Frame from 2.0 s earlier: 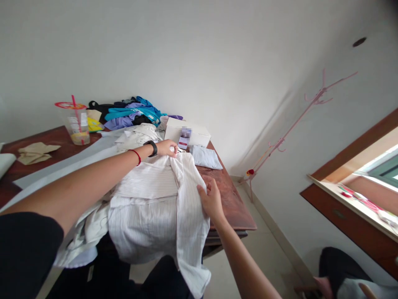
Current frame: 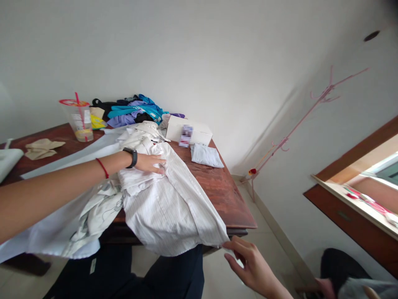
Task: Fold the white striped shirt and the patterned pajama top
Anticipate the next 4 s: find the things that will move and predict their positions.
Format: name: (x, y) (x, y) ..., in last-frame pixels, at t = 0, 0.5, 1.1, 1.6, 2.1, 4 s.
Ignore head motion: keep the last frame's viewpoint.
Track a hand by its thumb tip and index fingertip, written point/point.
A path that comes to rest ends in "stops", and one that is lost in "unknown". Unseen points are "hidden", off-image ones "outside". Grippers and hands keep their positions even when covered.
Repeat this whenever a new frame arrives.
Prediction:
white striped shirt: (169, 201) (167, 199) (180, 196) (182, 196) (186, 194) (186, 195)
left hand: (162, 174)/(165, 162) (113, 174)/(134, 173) (157, 151)/(157, 154) (165, 150)/(165, 152) (165, 192)/(177, 194) (151, 157)/(157, 150)
right hand: (227, 255)/(221, 251) (195, 261)/(193, 218) (143, 229)/(151, 193) (161, 217)/(170, 222) (170, 211)/(178, 212) (231, 236)/(224, 226)

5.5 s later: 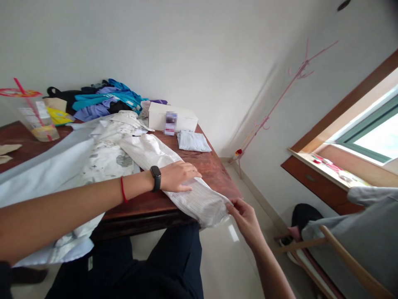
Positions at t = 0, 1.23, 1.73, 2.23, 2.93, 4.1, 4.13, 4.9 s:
white striped shirt: (178, 178) (184, 186) (188, 185) (187, 186) (198, 202) (174, 182) stops
left hand: (192, 185)/(199, 176) (167, 146)/(158, 146) (172, 146)/(167, 146) (172, 161)/(175, 152) (165, 164)/(166, 151) (199, 184)/(209, 181) (197, 182)/(208, 180) (173, 185)/(181, 176)
right hand: (226, 204)/(224, 207) (226, 206)/(225, 212) (225, 202)/(225, 211) (223, 204)/(230, 214) (243, 214)/(241, 217) (218, 192)/(220, 176) (216, 193)/(218, 177) (194, 179)/(201, 188)

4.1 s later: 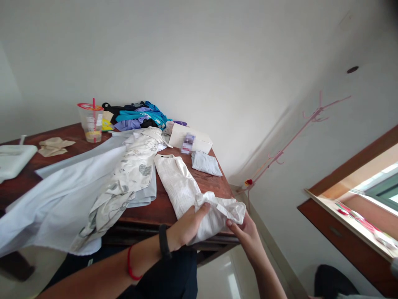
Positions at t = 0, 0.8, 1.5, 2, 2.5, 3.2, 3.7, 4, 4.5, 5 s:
white striped shirt: (190, 198) (188, 198) (188, 195) (189, 195) (187, 200) (180, 200) (181, 201) (181, 201) (187, 196) (182, 198)
left hand: (213, 201)/(221, 203) (185, 201)/(194, 194) (177, 229)/(203, 212) (187, 217)/(199, 208) (178, 205)/(182, 208) (163, 210)/(170, 201) (148, 214)/(179, 197) (157, 208)/(179, 196) (176, 206)/(178, 208) (171, 194)/(162, 206)
right hand: (228, 218)/(230, 202) (205, 200)/(210, 211) (209, 203)/(208, 217) (222, 211)/(216, 199) (204, 211)/(202, 217) (197, 203)/(199, 195) (192, 223)/(192, 198) (192, 238)/(191, 202) (202, 203)/(197, 199) (197, 187)/(194, 188)

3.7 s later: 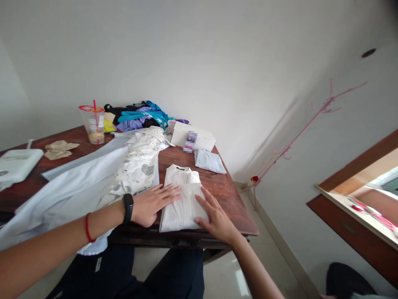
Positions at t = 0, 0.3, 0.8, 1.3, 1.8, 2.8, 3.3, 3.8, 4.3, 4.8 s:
left hand: (151, 213)/(182, 196) (160, 207)/(182, 195) (178, 205)/(180, 207) (173, 193)/(165, 205) (175, 192)/(169, 177) (191, 197)/(190, 182) (196, 201)/(194, 185) (200, 192)/(195, 179) (195, 191)/(194, 178) (184, 191)/(179, 182)
right hand: (196, 222)/(195, 196) (196, 236)/(194, 200) (205, 201)/(200, 197) (200, 185)/(197, 186) (195, 183)/(197, 180) (193, 187)/(188, 180) (217, 182)/(205, 181) (211, 182)/(202, 180) (194, 172)/(192, 168) (194, 164)/(192, 164)

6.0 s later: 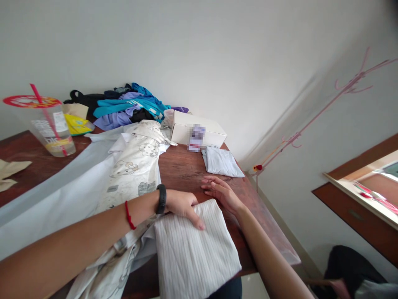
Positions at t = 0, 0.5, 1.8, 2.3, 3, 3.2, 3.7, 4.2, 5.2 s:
white striped shirt: (195, 249) (207, 194) (212, 181) (211, 182) (205, 170) (207, 173) (211, 176) (202, 206) (192, 230)
left hand: (206, 233)/(201, 226) (206, 177)/(208, 177) (199, 171)/(196, 158) (202, 195)/(218, 175) (208, 176)/(201, 160) (209, 179)/(204, 160) (198, 167)/(187, 152) (205, 175)/(192, 180) (201, 175)/(193, 187)
right hand: (211, 183)/(206, 179) (224, 173)/(211, 179) (221, 175)/(218, 174) (226, 173)/(215, 172) (220, 176)/(208, 174) (219, 177)/(215, 169) (223, 179)/(222, 170) (213, 192)/(208, 181) (201, 206)/(195, 195)

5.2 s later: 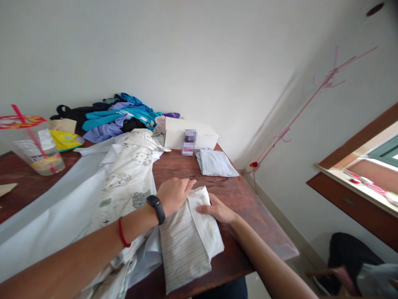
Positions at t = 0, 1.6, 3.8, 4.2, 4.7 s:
white striped shirt: (190, 237) (215, 154) (235, 135) (212, 157) (215, 155)
left hand: (194, 180)/(188, 192) (185, 173)/(186, 179) (189, 184)/(189, 189) stops
right hand: (197, 210)/(190, 200) (223, 153)/(224, 151) (241, 130)/(252, 123) (208, 165)/(203, 155) (211, 161)/(206, 152)

